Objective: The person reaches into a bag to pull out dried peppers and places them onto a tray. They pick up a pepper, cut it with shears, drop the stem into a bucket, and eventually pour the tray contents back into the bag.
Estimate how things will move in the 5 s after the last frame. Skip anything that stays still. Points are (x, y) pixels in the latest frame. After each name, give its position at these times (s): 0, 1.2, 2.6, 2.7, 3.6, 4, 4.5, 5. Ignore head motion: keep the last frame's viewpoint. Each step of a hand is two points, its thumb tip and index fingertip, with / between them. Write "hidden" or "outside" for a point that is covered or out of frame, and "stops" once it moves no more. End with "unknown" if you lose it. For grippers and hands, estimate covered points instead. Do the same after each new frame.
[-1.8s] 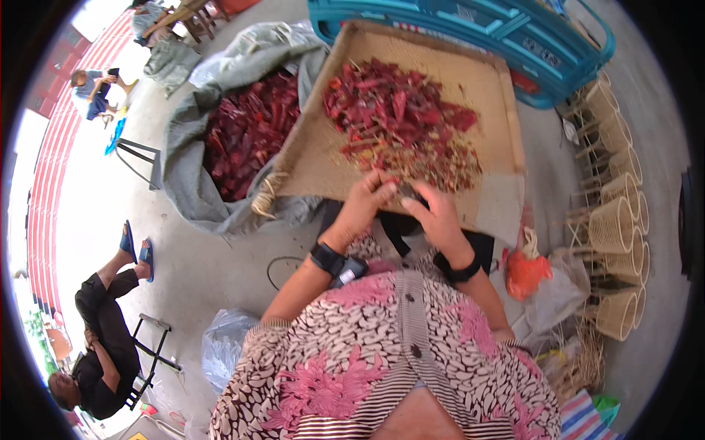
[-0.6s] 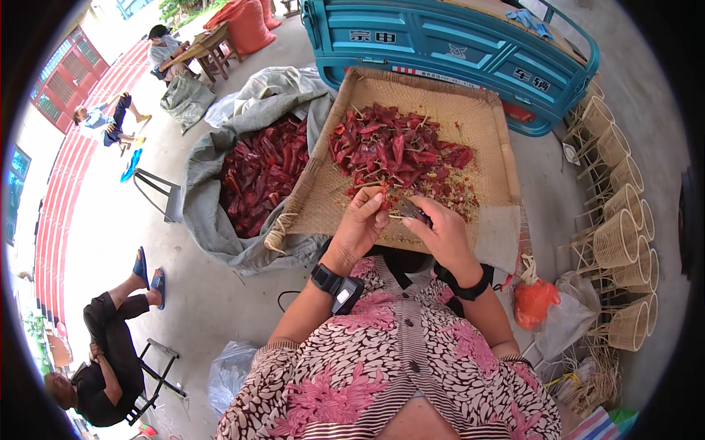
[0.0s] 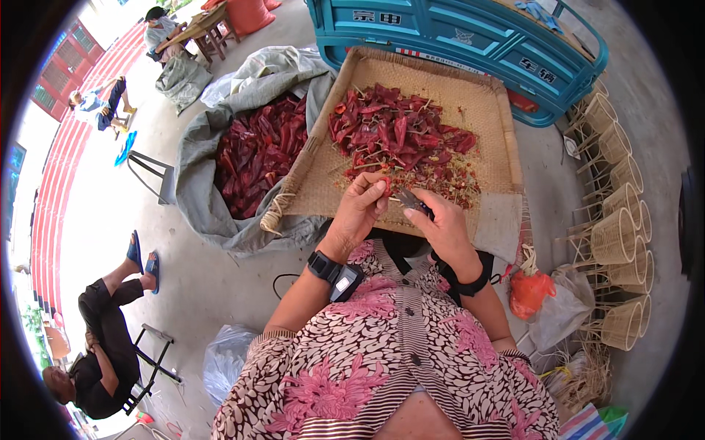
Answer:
small dark shears: (415, 202) (416, 209) (417, 208) (417, 210) (418, 220) (417, 224) (424, 231) (420, 217)
dried red pepper piece: (386, 187) (387, 192) (395, 197) (397, 200) (401, 216) (401, 221) (403, 216) (393, 208)
left hand: (380, 181)/(383, 179) (381, 190)/(385, 186) (395, 197)/(397, 196) (394, 197)/(398, 198) (400, 209)/(402, 212) (398, 216)/(401, 218) (401, 209)/(403, 213) (389, 200)/(391, 206)
right hand: (410, 212)/(415, 191) (410, 216)/(414, 197) (411, 213)/(415, 206) (413, 217)/(416, 206) (415, 231)/(416, 206) (414, 235)/(416, 211) (419, 217)/(409, 225) (412, 223)/(412, 216)

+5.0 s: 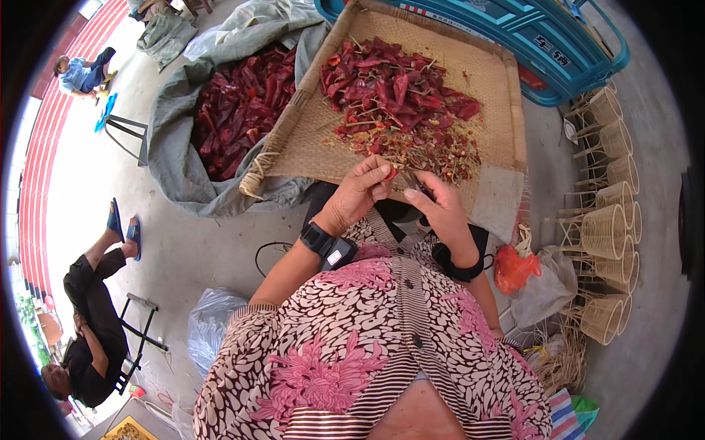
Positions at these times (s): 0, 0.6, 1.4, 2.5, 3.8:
small dark shears: (419, 186) (410, 185) (418, 199) (406, 193) (409, 189)
left hand: (385, 164)/(387, 171) (393, 176)/(393, 177) (396, 181)/(397, 178) (382, 178)/(382, 182) (394, 183)/(392, 187)
right hand: (410, 191)/(410, 183) (400, 192)/(404, 181) (414, 182)/(405, 190) (399, 204)/(402, 190) (405, 195)/(400, 196)

